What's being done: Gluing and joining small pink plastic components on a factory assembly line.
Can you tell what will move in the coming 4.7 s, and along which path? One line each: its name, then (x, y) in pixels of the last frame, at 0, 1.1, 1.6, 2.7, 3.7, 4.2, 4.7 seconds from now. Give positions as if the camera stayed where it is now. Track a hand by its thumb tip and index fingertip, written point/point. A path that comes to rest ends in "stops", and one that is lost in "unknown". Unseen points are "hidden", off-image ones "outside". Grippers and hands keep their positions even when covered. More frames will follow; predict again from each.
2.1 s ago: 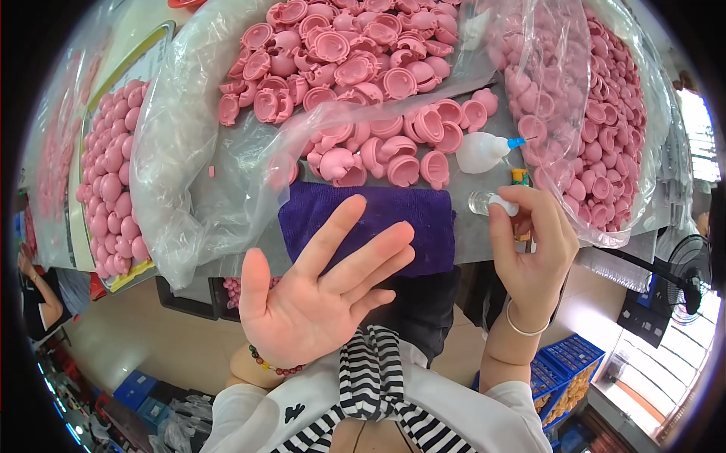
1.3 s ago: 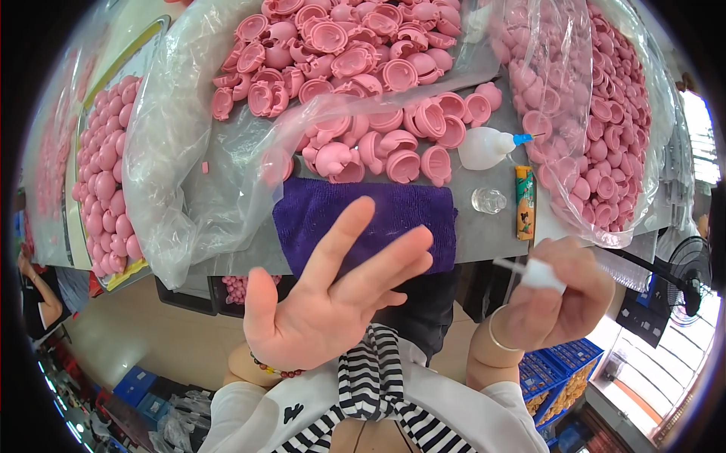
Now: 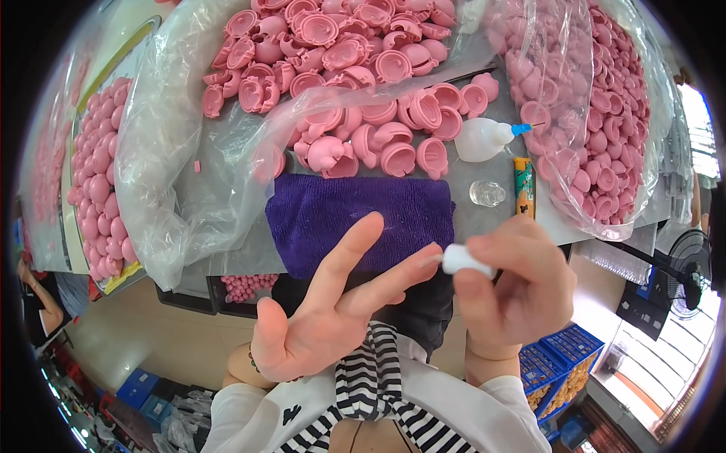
white bottle cap with applicator brush: (466, 262) (516, 199) (497, 289) (470, 264) (532, 200) (506, 196) (506, 196)
right hand: (460, 261)/(490, 247) (504, 197)/(521, 188) (485, 305)/(516, 274) (459, 253)/(488, 240) (527, 195)/(544, 186) (457, 251)/(482, 234) (412, 278)/(418, 259)

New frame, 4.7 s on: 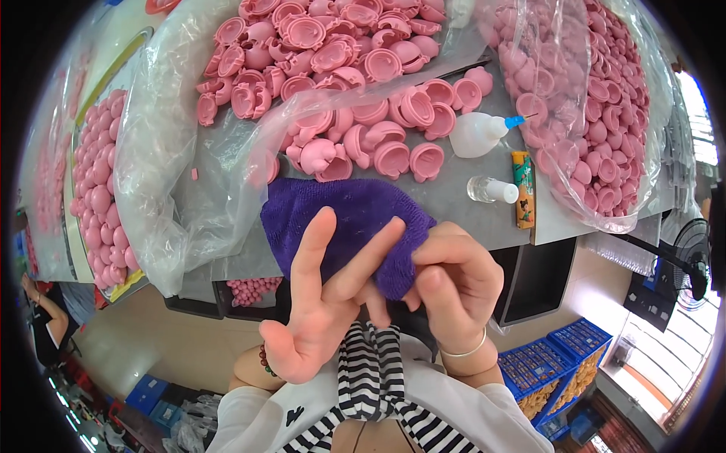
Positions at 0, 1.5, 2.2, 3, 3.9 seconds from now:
purple cloth: (349, 229) (322, 237) (336, 237) (322, 237) (325, 234)
left hand: (240, 332)/(317, 204) (310, 400)/(320, 241) (392, 398)/(393, 298) (244, 375)/(266, 246) (370, 423)/(288, 308)
right hand: (408, 277)/(413, 258) (385, 253)/(378, 226) (420, 223)/(395, 218) (362, 303)/(388, 202) (359, 253)/(361, 238)

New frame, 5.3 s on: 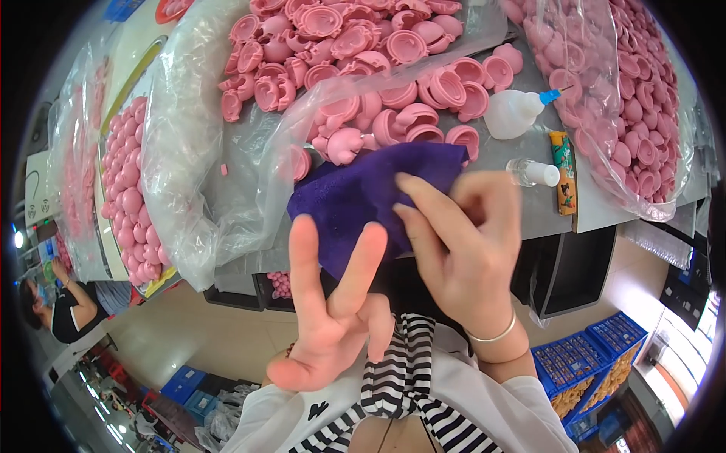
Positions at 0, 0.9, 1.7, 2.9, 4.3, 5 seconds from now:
left hand: (265, 384)/(284, 227) (365, 439)/(366, 282) (408, 439)/(415, 295) (422, 448)/(440, 323) (420, 445)/(427, 291) outside/(398, 332)
right hand: (420, 211)/(422, 179) (405, 345)/(441, 322) (410, 370)/(442, 333) (386, 354)/(451, 341) (386, 327)/(448, 351) (388, 342)/(451, 341)

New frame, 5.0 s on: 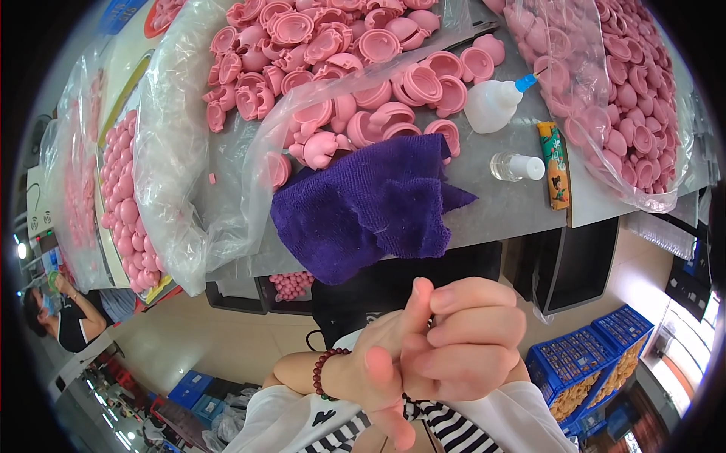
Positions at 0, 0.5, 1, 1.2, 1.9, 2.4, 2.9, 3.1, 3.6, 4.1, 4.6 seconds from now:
left hand: outside/(374, 340) (398, 450)/(383, 328) outside/(361, 352) (393, 452)/(375, 345) outside/(366, 322) (258, 391)/(305, 262) (299, 439)/(290, 292) (301, 443)/(281, 287) (295, 445)/(296, 270) (288, 437)/(298, 266) (328, 442)/(298, 301)
right hand: (368, 349)/(434, 348) (382, 417)/(417, 357) (395, 314)/(420, 356) (376, 381)/(426, 360) (361, 395)/(409, 359) (438, 303)/(459, 274) (446, 292)/(452, 272) (452, 287)/(454, 268) (450, 288)/(454, 270) (450, 281)/(454, 271) (445, 290)/(451, 271)

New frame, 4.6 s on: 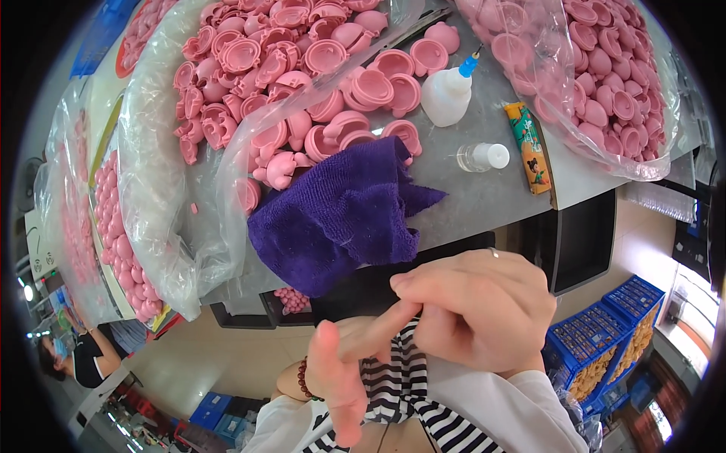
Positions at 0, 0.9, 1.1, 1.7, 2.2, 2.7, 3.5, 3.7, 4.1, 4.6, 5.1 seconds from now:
left hand: (329, 445)/(284, 314) (335, 452)/(282, 302) (334, 450)/(284, 293) (282, 380)/(312, 238) (361, 437)/(323, 271) (455, 403)/(393, 340) (464, 390)/(387, 339) unknown
right hand: (420, 291)/(418, 274) (427, 285)/(428, 275) (430, 283)/(427, 276) (409, 293)/(404, 252) (394, 255)/(401, 213) (323, 279)/(351, 307) (322, 269)/(341, 289) (330, 263)/(341, 284) (333, 264)/(345, 281) (350, 284)/(363, 308) (356, 296)/(376, 319)

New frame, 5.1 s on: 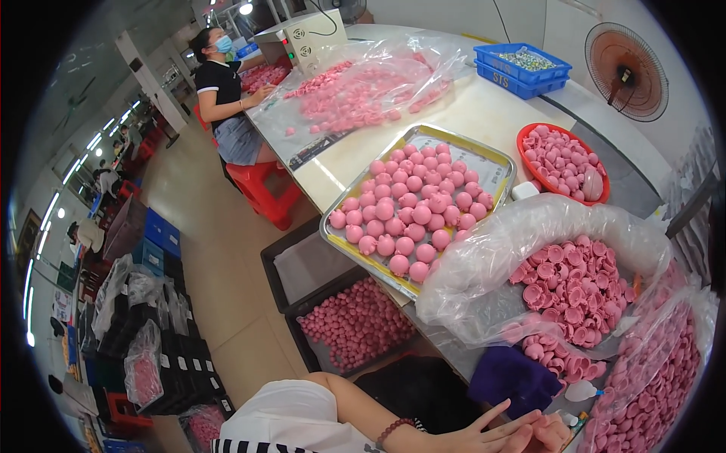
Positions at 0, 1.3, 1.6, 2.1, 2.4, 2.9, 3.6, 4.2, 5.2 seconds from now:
left hand: outside outside outside outside outside/(507, 452) outside/(504, 437) outside/(478, 408) outside/(498, 390) (436, 435)/(510, 387)
right hand: (528, 412)/(531, 423) (528, 424)/(526, 437) (534, 437)/(532, 452) (530, 441)/outside (509, 437)/outside outside (509, 441)/(543, 431) (525, 435)/(534, 427) (522, 434)/(531, 425)

